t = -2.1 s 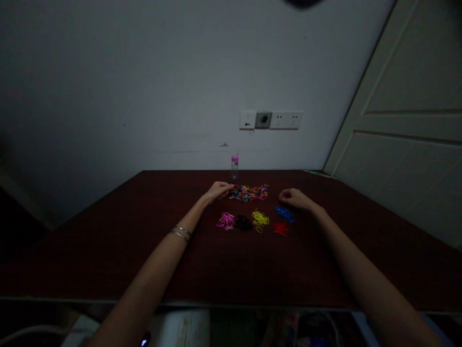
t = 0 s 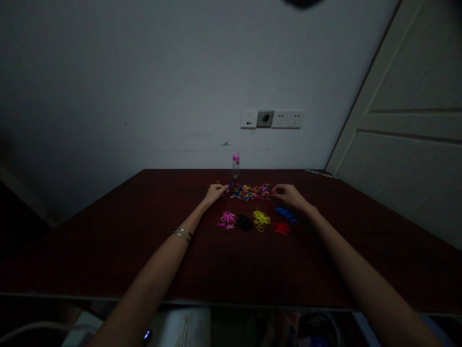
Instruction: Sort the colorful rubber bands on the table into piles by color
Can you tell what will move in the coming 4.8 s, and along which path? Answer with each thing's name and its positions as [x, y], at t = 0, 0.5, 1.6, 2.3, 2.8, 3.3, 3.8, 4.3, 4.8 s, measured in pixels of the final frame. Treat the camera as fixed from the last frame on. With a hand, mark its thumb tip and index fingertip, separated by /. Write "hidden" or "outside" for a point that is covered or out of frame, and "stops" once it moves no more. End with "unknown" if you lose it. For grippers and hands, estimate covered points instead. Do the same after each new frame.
yellow rubber band: hidden hidden hidden [232, 196] [242, 196] [258, 215] hidden hidden hidden
left hand: [229, 185]/[226, 194] [228, 186]/[227, 193] [231, 191]/[230, 193] [230, 196]/[230, 197] [240, 196]/[240, 197] [256, 215]/[258, 216] [244, 198]/[244, 199] [230, 190]/[229, 193] [231, 191]/[229, 195]
right hand: [274, 196]/[272, 195] [278, 195]/[278, 196] [282, 197]/[281, 199] [283, 198]/[282, 200] [282, 198]/[282, 201] [280, 196]/[279, 198] [271, 200]/[264, 196] stops

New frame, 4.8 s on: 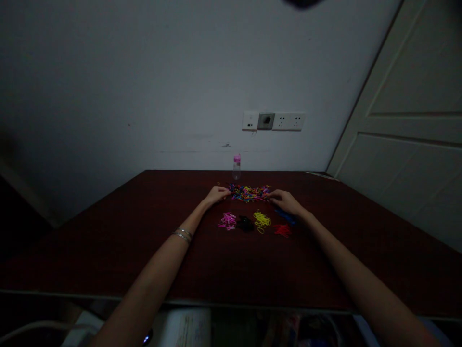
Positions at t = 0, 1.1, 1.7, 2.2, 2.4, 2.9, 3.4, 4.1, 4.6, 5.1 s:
black rubber band: [266, 198] [245, 214] hidden hidden hidden hidden hidden hidden hidden hidden
red rubber band: hidden hidden hidden hidden hidden hidden hidden [270, 200] [277, 208] [283, 222]
left hand: [232, 193]/[230, 196] [231, 193]/[231, 195] [232, 199]/[231, 199] [231, 198]/[231, 199] [231, 196]/[232, 197] [229, 201]/[230, 202] [232, 204]/[230, 207] [229, 190]/[228, 197] stops
right hand: [271, 199]/[266, 197] [250, 213]/[245, 215] [269, 198]/[265, 197] [269, 199]/[267, 198] [270, 199]/[267, 198] [270, 199]/[267, 198] [275, 198]/[273, 197] [273, 202]/[272, 203] [281, 207]/[279, 210] [286, 220]/[284, 221]

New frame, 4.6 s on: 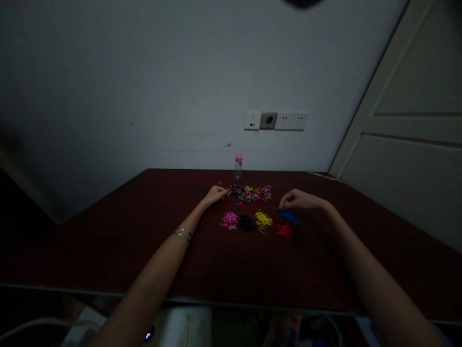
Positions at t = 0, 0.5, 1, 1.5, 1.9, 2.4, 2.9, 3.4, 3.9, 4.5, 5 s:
pink rubber band: [240, 202] [240, 202] [239, 202] [237, 202] [229, 211] hidden hidden hidden hidden hidden hidden
red rubber band: [279, 208] [285, 222] hidden hidden hidden hidden hidden hidden hidden hidden hidden
pink rubber band: hidden hidden hidden hidden hidden hidden [267, 198] [263, 197] [234, 211] hidden hidden
left hand: [229, 190]/[229, 196] [229, 191]/[229, 197] [236, 203]/[237, 203] [234, 203]/[236, 205] [228, 210]/[230, 210] [230, 189]/[229, 193] [225, 185]/[225, 190] [224, 185]/[224, 190] [225, 186]/[225, 191] [238, 199]/[237, 199] [239, 201]/[238, 201]
right hand: [283, 207]/[281, 210] [288, 220]/[286, 222] [284, 201]/[283, 203] [284, 203]/[284, 206] [281, 200]/[280, 201] [270, 201]/[269, 201] [268, 200]/[270, 202] [263, 196]/[265, 198] [235, 213]/[237, 213] [272, 192]/[271, 193] [278, 192]/[276, 194]

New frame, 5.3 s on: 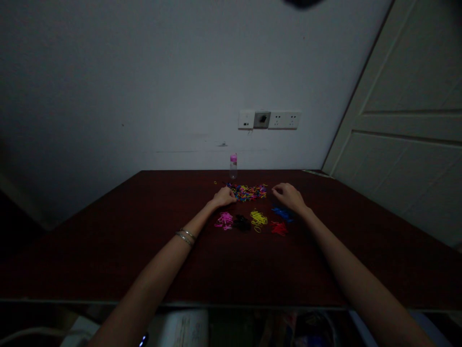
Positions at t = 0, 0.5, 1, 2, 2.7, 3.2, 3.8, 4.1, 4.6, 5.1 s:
blue rubber band: [237, 200] [257, 197] [276, 201] hidden hidden hidden hidden hidden hidden hidden
yellow rubber band: hidden hidden hidden hidden [266, 194] [261, 210] hidden hidden hidden hidden
blue rubber band: hidden hidden hidden hidden hidden hidden hidden [240, 199] [242, 194] [281, 205]
left hand: [235, 201]/[234, 201] [255, 197]/[255, 198] [274, 200]/[274, 203] [218, 187]/[220, 191] [218, 186]/[220, 190] [223, 186]/[223, 188] [241, 202]/[241, 200] [240, 199]/[240, 199] [242, 194]/[243, 194] [279, 203]/[278, 203]
right hand: [274, 190]/[273, 192] [278, 188]/[277, 189] [283, 187]/[282, 188] [266, 197]/[266, 196] [266, 194]/[266, 196] [263, 211]/[261, 210] [268, 199]/[267, 201] [272, 198]/[271, 199] [276, 197]/[273, 198] [283, 192]/[281, 192]

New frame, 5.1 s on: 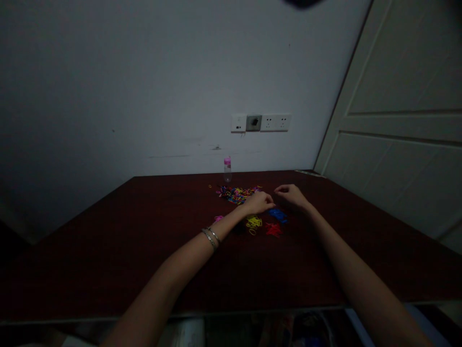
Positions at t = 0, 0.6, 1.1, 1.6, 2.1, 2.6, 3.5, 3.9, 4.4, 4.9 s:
red rubber band: hidden hidden hidden hidden hidden hidden hidden [232, 203] [233, 203] [259, 212]
left hand: [274, 205]/[273, 205] [221, 185]/[223, 191] [213, 186]/[215, 190] [212, 185]/[215, 190] [212, 185]/[215, 190] [211, 185]/[214, 190] [222, 193]/[223, 193] [230, 204]/[233, 203] [229, 204]/[231, 205] [256, 212]/[258, 214]
right hand: [277, 193]/[275, 193] [271, 198]/[269, 198] [259, 201]/[262, 201] [260, 198]/[262, 200] [262, 199]/[263, 201] [269, 197]/[268, 198] [277, 204]/[275, 204] stops

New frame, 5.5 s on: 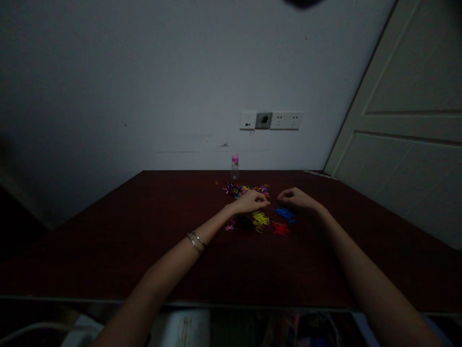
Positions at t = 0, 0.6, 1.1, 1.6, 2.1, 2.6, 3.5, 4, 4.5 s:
red rubber band: hidden hidden hidden [256, 200] [266, 196] [279, 217] hidden hidden hidden
left hand: [268, 204]/[266, 208] [224, 184]/[225, 190] [225, 185]/[225, 192] [225, 185]/[224, 193] [225, 185]/[226, 191] [225, 185]/[225, 192] [238, 198]/[237, 197] [235, 199]/[235, 199] [232, 196]/[234, 196]
right hand: [280, 201]/[278, 202] [271, 200]/[266, 198] [259, 208]/[255, 204] [259, 207]/[254, 202] [268, 198]/[264, 199] [283, 214]/[282, 219] [282, 196]/[278, 197] stops

